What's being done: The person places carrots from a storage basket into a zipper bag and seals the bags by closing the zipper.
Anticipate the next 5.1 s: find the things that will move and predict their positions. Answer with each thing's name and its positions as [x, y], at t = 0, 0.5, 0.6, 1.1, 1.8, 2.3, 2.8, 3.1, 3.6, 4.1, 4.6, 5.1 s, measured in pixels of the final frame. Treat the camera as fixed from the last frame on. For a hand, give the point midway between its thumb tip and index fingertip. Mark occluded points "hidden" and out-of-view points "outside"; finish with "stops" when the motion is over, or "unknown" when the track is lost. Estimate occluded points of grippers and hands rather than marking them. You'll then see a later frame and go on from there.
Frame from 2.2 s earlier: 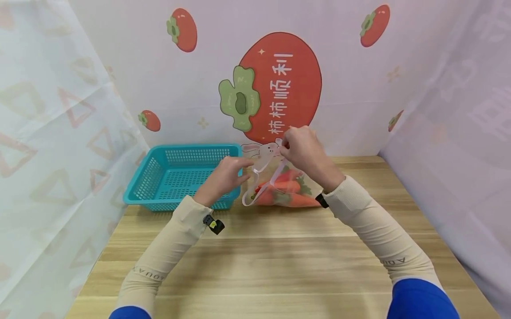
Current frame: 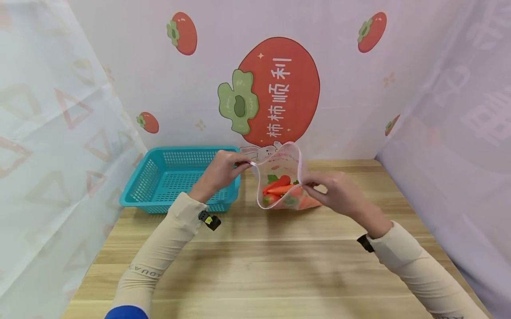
clear zipper bag of carrots: [285, 183] [286, 181] [284, 184] [282, 207] [281, 209] stops
left hand: [253, 167] [246, 163] [242, 164] [225, 176] [234, 171] [235, 172] stops
right hand: [304, 190] [336, 174] [341, 175] [349, 183] [333, 169] [331, 158] [277, 161] [252, 166] [236, 173] [236, 174] [239, 175] [250, 175]

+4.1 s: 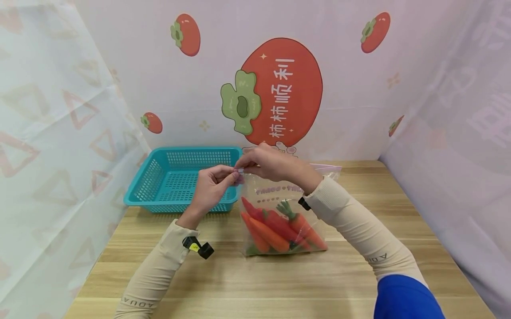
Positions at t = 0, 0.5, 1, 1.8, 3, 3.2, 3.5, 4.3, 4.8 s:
right hand: [238, 174] [241, 175] [253, 175] [252, 173] [273, 171] [273, 172] [275, 173] [305, 168] [323, 166]

